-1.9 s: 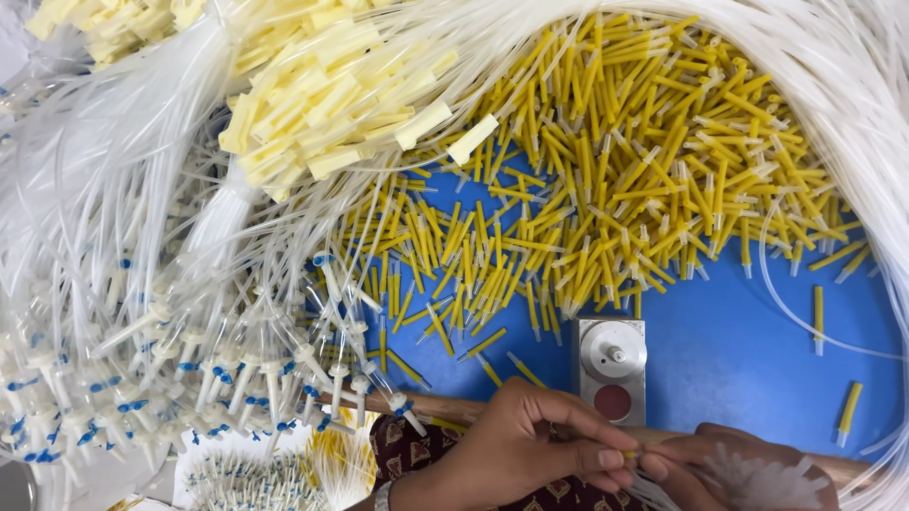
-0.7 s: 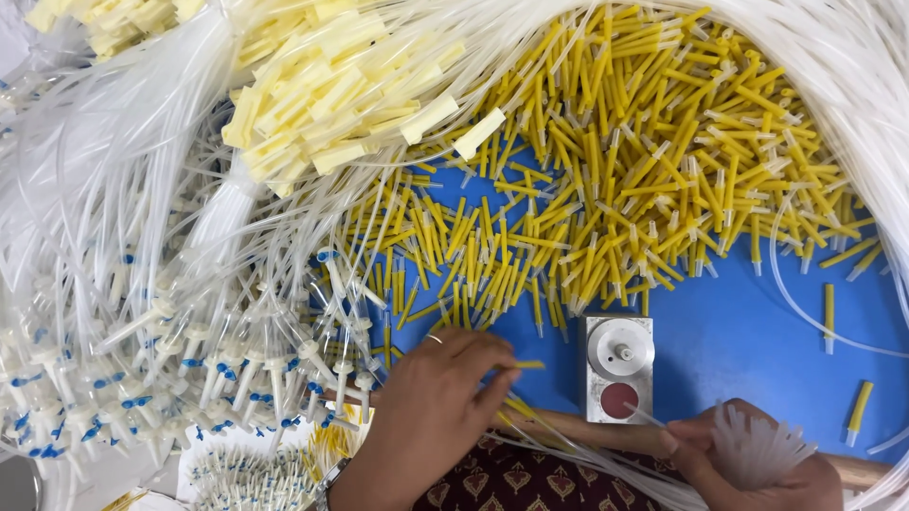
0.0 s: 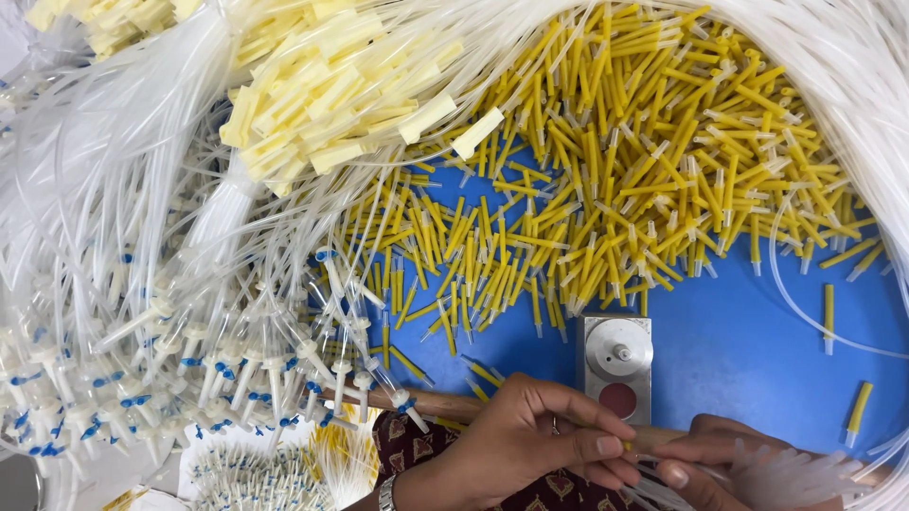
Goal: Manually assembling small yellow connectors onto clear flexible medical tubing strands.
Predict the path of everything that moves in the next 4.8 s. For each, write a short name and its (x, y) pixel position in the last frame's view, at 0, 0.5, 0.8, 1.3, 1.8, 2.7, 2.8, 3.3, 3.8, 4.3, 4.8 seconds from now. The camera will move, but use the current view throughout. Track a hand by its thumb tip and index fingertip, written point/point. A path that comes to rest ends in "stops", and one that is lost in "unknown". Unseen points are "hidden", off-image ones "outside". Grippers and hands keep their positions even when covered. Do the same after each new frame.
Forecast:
bundle of clear tubes: (767, 483) (756, 474) (741, 465) (744, 456) (768, 483) (752, 468) (739, 460) (734, 446) (770, 479) (775, 485) (751, 469)
yellow connector: hidden hidden hidden (536, 325) (623, 446) hidden hidden hidden hidden hidden hidden
yellow connector: hidden hidden hidden hidden hidden hidden hidden (544, 344) (610, 424) (630, 453) hidden
left hand: (609, 441)/(630, 438) (621, 443)/(633, 429) (565, 410)/(561, 396) (526, 342)/(518, 331) (615, 445)/(628, 434) (571, 376)/(561, 370) (572, 335)/(547, 330) (526, 362)/(515, 347) (595, 426)/(603, 409) (624, 452)/(639, 446) (596, 428)/(603, 415)
right hand: (661, 470)/(648, 447) (646, 446)/(649, 437) (672, 434)/(664, 423) (668, 438)/(684, 428) (663, 464)/(661, 446) (690, 430)/(692, 412) (664, 436)/(674, 413) (658, 444)/(674, 427) (666, 444)/(667, 426) (656, 461)/(654, 448) (666, 434)/(661, 425)

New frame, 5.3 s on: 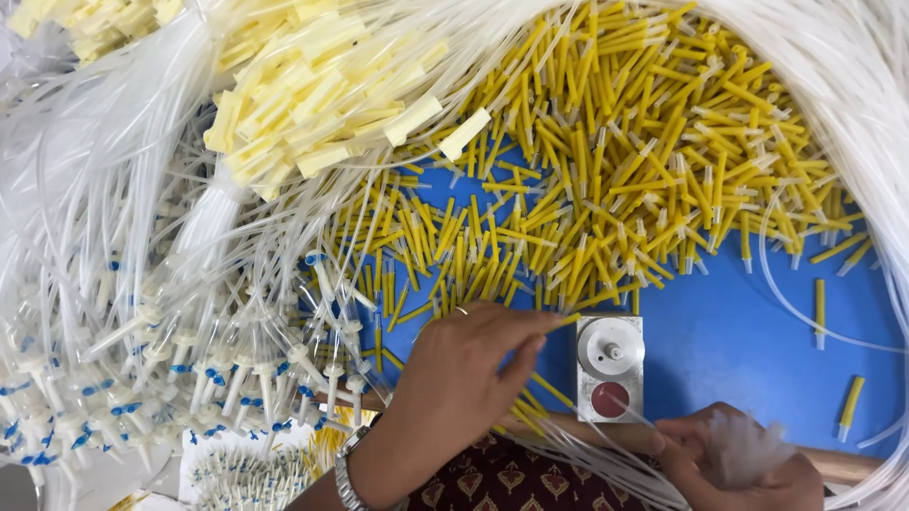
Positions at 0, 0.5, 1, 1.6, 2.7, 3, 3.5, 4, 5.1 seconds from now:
bundle of clear tubes: (736, 454) (776, 478) (772, 477) (717, 442) (765, 476) (761, 481) (743, 478) (735, 467) (713, 447)
yellow connector: (562, 321) (622, 445) (628, 442) hidden hidden hidden hidden hidden hidden
yellow connector: (538, 295) (538, 295) (538, 295) (538, 295) (600, 444) (623, 457) hidden hidden hidden
left hand: (541, 346)/(550, 328) (607, 444)/(623, 430) (619, 444)/(631, 433) (589, 416)/(604, 405) (606, 449)/(610, 439) (620, 458)/(636, 448) (618, 445)/(630, 434) (575, 421)/(580, 412) (574, 417)/(571, 405)
right hand: (660, 439)/(667, 424) (669, 458)/(660, 435) (659, 447)/(657, 437) (663, 426)/(662, 412) (666, 454)/(666, 452) (649, 446)/(646, 436) (649, 448)/(658, 442) (659, 430)/(648, 415) (667, 438)/(675, 427)

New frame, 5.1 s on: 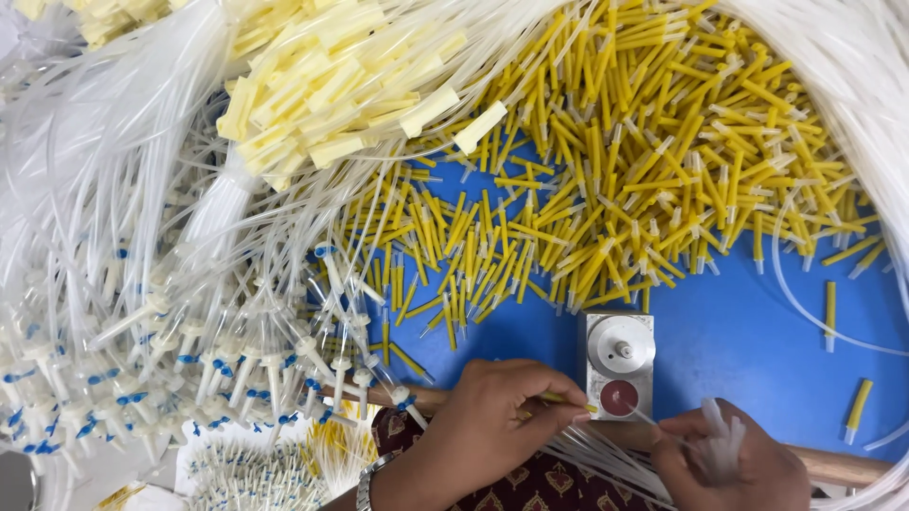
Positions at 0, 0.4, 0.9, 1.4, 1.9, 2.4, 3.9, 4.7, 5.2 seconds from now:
bundle of clear tubes: (717, 451) (781, 489) (760, 496) (774, 477) (733, 467) (744, 445) (677, 483) (691, 454) (766, 494)
yellow connector: (568, 403) (617, 444) (634, 447) hidden hidden hidden hidden hidden hidden
left hand: (583, 418)/(580, 405) (609, 442)/(626, 434) (625, 446)/(637, 438) (635, 450)/(652, 434) (618, 432)/(631, 421) (535, 299)/(513, 295) (561, 433)/(565, 410) (530, 386)/(545, 368) (617, 464)/(634, 456)
right hand: (671, 441)/(680, 430) (674, 463)/(664, 439) (652, 458)/(649, 439) (662, 447)/(660, 441) (654, 439)/(653, 432) (686, 416)/(675, 402) (642, 452)/(639, 430) (655, 431)/(658, 416) (671, 468)/(670, 458)

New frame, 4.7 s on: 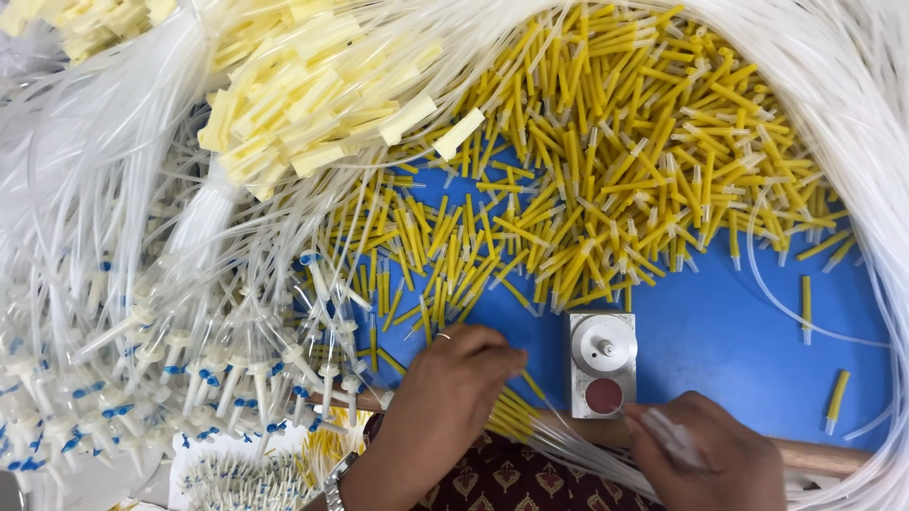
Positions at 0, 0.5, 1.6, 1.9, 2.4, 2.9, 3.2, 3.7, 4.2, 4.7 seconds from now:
bundle of clear tubes: (679, 447) (754, 484) (749, 453) (740, 442) (772, 479) (760, 488) (751, 483) (717, 459) (744, 444) (717, 449)
yellow connector: (517, 295) (517, 295) (517, 295) (526, 297) (594, 430) (630, 464) (633, 452) hidden hidden hidden
yellow connector: hidden hidden hidden hidden (520, 365) (520, 365) (520, 365) (520, 365) (532, 368) (567, 378)
left hand: (518, 384)/(532, 365) (604, 457)/(621, 449) (526, 382)/(535, 372) (509, 316)/(528, 297) (588, 426)/(588, 413) (615, 461)/(633, 455) (620, 450)/(633, 439) (568, 426)/(581, 414) (530, 383)/(520, 374) (547, 388)/(562, 368)
right hand: (643, 425)/(646, 411) (662, 462)/(661, 453) (689, 429)/(671, 415) (658, 423)/(663, 414) (669, 452)/(662, 432) (645, 465)/(648, 453) (644, 450)/(634, 438) (658, 441)/(646, 429) (672, 433)/(674, 404) (660, 432)/(660, 418)

